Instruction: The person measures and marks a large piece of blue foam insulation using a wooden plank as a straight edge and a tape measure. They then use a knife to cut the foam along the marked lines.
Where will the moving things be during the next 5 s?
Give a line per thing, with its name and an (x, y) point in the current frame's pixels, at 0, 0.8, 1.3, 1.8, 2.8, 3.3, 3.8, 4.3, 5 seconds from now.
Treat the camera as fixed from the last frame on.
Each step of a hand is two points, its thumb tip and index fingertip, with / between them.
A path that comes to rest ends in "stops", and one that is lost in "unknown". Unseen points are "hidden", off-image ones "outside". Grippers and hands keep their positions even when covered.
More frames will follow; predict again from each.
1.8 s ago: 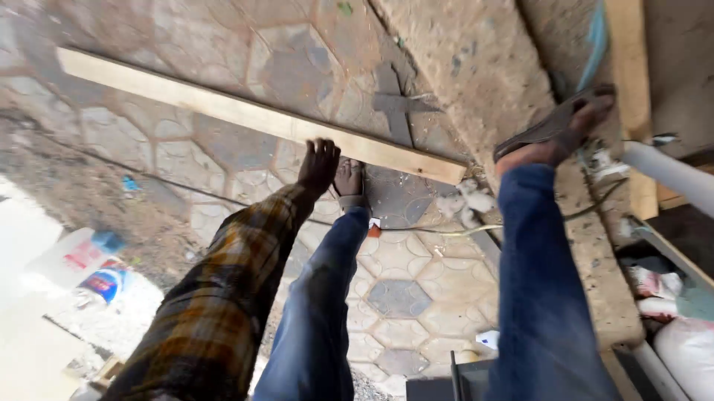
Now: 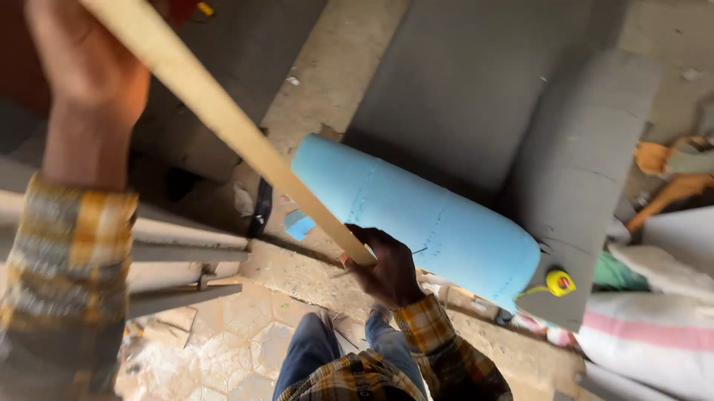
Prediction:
long wooden plank: (206, 98) (266, 159) (338, 96) (342, 94) (351, 140) (345, 162) (347, 175) (347, 179) (351, 180)
long thin metal knife blade: (396, 257) (383, 228) (418, 119) (413, 110) (396, 140) (399, 156) (403, 170) (405, 178) (405, 171)
left hand: outside (233, 122)/(253, 132) (284, 76)/(288, 88) (323, 84)/(321, 84) unknown
right hand: (345, 253)/(345, 225) (335, 221)/(352, 200) (385, 122)/(385, 107) (386, 116)/(391, 99) (387, 137)/(381, 125) (382, 145)/(386, 141) (384, 162)/(391, 155) (382, 166)/(392, 162) (383, 167)/(386, 167)

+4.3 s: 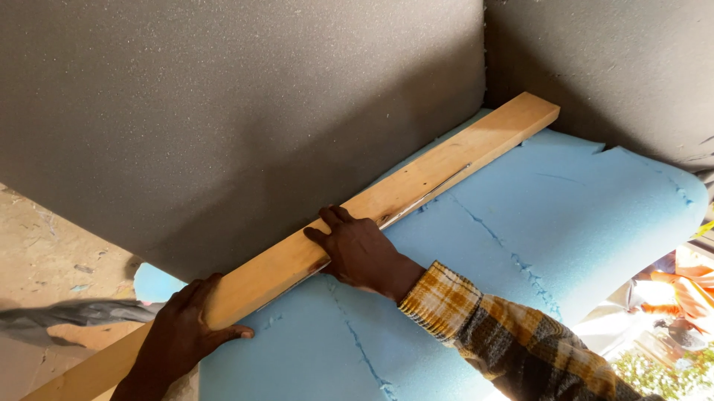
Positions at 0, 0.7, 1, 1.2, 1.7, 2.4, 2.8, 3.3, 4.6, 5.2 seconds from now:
long wooden plank: (262, 278) (253, 287) (250, 295) (248, 299) (243, 307) (196, 335) (190, 342) (192, 339) (223, 322) (226, 317)
long thin metal knife blade: (368, 236) (358, 234) (360, 233) (366, 233) (376, 228) (310, 258) (260, 270) (216, 262) (546, 57) (597, 14)
left hand: (250, 334)/(220, 273) (240, 320)/(220, 288) (240, 326)/(221, 297) (248, 324)/(226, 293) (191, 365)/(186, 335) (176, 374)/(167, 331) (165, 358)/(170, 340) (172, 354)/(178, 322) (195, 344)/(197, 313) (190, 349)/(198, 322)
right hand: (316, 269)/(307, 228) (318, 266)/(306, 240) (322, 268)/(308, 244) (322, 269)/(311, 242) (321, 270)/(315, 239) (256, 298)/(274, 252) (240, 306)/(228, 306) (194, 335)/(207, 320) (502, 129)/(515, 116) (577, 70)/(575, 73)

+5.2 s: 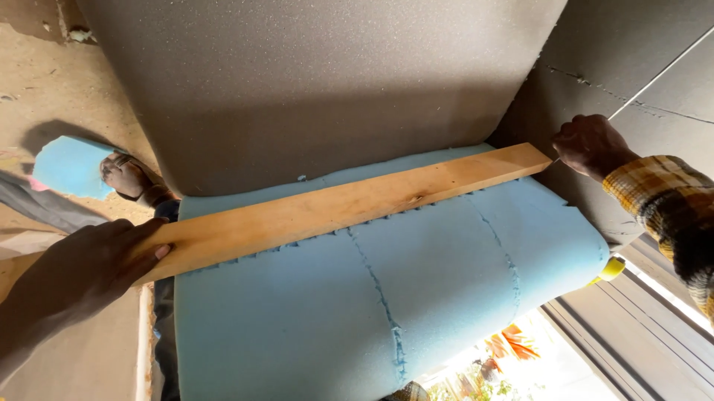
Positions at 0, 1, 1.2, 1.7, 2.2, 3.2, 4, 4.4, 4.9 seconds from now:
long wooden plank: (201, 242) (196, 242) (199, 239) (181, 251) (178, 254) (201, 239) (201, 245) (198, 248) (183, 257)
long thin metal knife blade: (608, 120) (582, 108) (562, 102) (453, 102) (567, 141) (641, 127) (592, 115) (592, 118) (498, 149)
left hand: (141, 264)/(167, 236) (143, 263)/(165, 238) (137, 260)/(163, 234) (161, 260)/(158, 243) (165, 258)/(156, 240) (122, 262)/(165, 241) (130, 271)/(175, 244) (157, 263)/(169, 233) (171, 263)/(157, 234)
right hand: (577, 152)/(574, 154) (556, 148)/(560, 151) (546, 142)/(550, 148) (441, 163)/(451, 167) (499, 168)/(504, 168) (585, 151)/(598, 147) (568, 158)/(564, 154) (548, 158)/(546, 154) (444, 171)/(437, 183)

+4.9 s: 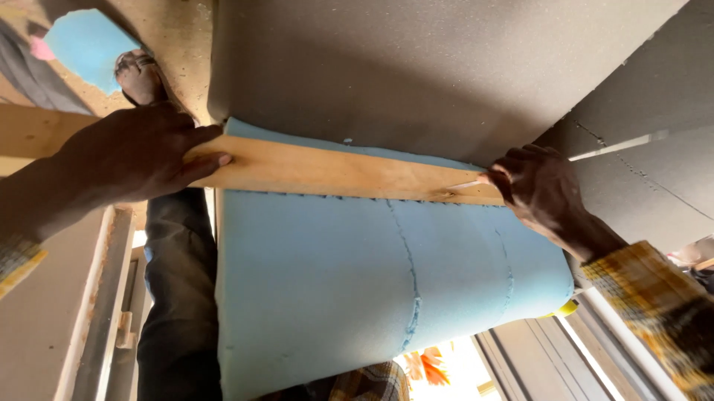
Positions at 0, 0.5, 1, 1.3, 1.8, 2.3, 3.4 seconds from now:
long wooden plank: (245, 164) (177, 144) outside outside outside stops
yellow tape measure: (567, 307) (567, 307) (567, 307) (567, 307) (567, 307) (567, 307) (515, 382)
long thin metal knife blade: (558, 162) (512, 320) (463, 324) (476, 348) (480, 352) (469, 345) hidden
left hand: (217, 168)/(208, 134) (120, 206)/(75, 162) (200, 80)/outside outside (540, 162)/(599, 110) (403, 377)/(399, 348) outside
right hand: (497, 169)/(488, 177) (501, 300)/(502, 300) (472, 319)/(455, 307) (481, 333)/(460, 323) (480, 336)/(466, 328) (471, 326)/(462, 324) (478, 376)/(488, 361)

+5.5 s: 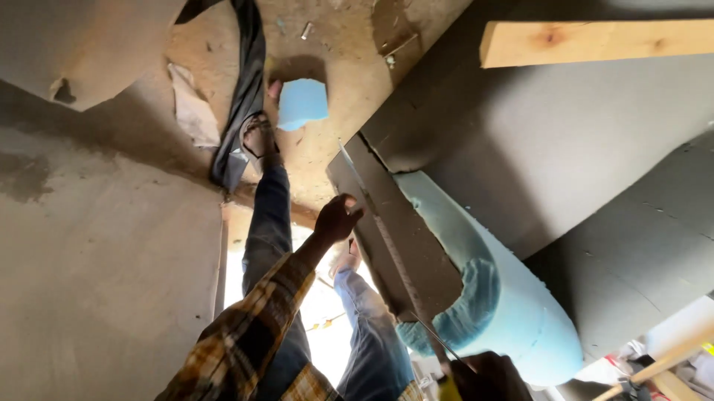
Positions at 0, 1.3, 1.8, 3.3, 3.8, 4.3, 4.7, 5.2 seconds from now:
yellow tape measure: (448, 389) (490, 329) (505, 319) (518, 305) (517, 305) (501, 316) (498, 310) (502, 300)
long thin metal knife blade: hidden (468, 316) (485, 310) (520, 286) (523, 285) (515, 293) (509, 290) (500, 292)
left hand: (365, 208)/(355, 202) (388, 207)/(379, 193) (399, 199)/(389, 184) (424, 216)/(405, 192) (422, 218)/(408, 196) (422, 221)/(409, 196) (427, 224)/(411, 195) (430, 221)/(414, 194)
right hand: (446, 361)/(443, 374) (451, 315)/(483, 336) (465, 307)/(494, 332) (496, 282)/(488, 322) (493, 285)/(492, 323) (487, 292)/(487, 329) (485, 288)/(483, 324) (478, 289)/(498, 320)

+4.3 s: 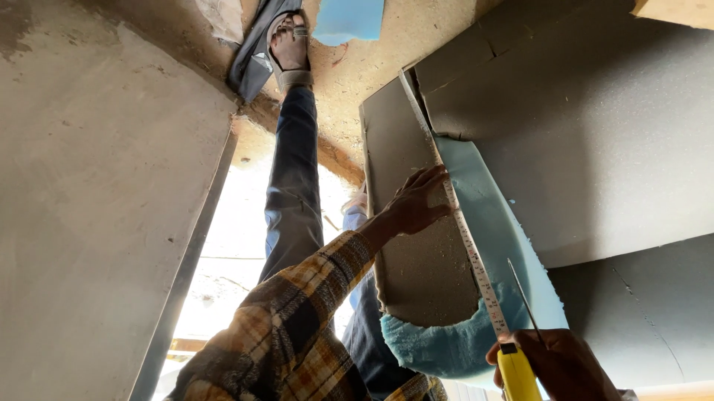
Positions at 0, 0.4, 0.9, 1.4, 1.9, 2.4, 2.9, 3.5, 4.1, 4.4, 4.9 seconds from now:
yellow tape measure: (518, 375) (514, 375) (502, 369) (515, 367) (538, 370) (542, 370) (502, 371) (502, 357) (495, 347) (479, 345) (470, 252)
long thin metal knife blade: (541, 340) (537, 339) (524, 338) (537, 336) (559, 334) (563, 333) (522, 332) (529, 330) (514, 326) (500, 320) (644, 322)
left hand: (453, 209)/(448, 172) (460, 217)/(450, 173) (464, 215)/(456, 174) (459, 215)/(453, 176) (460, 214)/(453, 176) (465, 220)/(427, 202) (466, 221)/(446, 172) (469, 218)/(459, 172) (472, 211)/(445, 179) (477, 243)/(478, 286) (480, 270)/(476, 283)
right hand: (506, 325)/(490, 366) (507, 327)/(489, 365) (498, 325)/(510, 371) (501, 313)/(508, 360) (520, 322)/(502, 364) (524, 324)/(503, 361) (480, 309)/(469, 350) (512, 295)/(502, 336) (502, 304)/(509, 342) (486, 314)/(495, 352) (614, 299)/(591, 313)

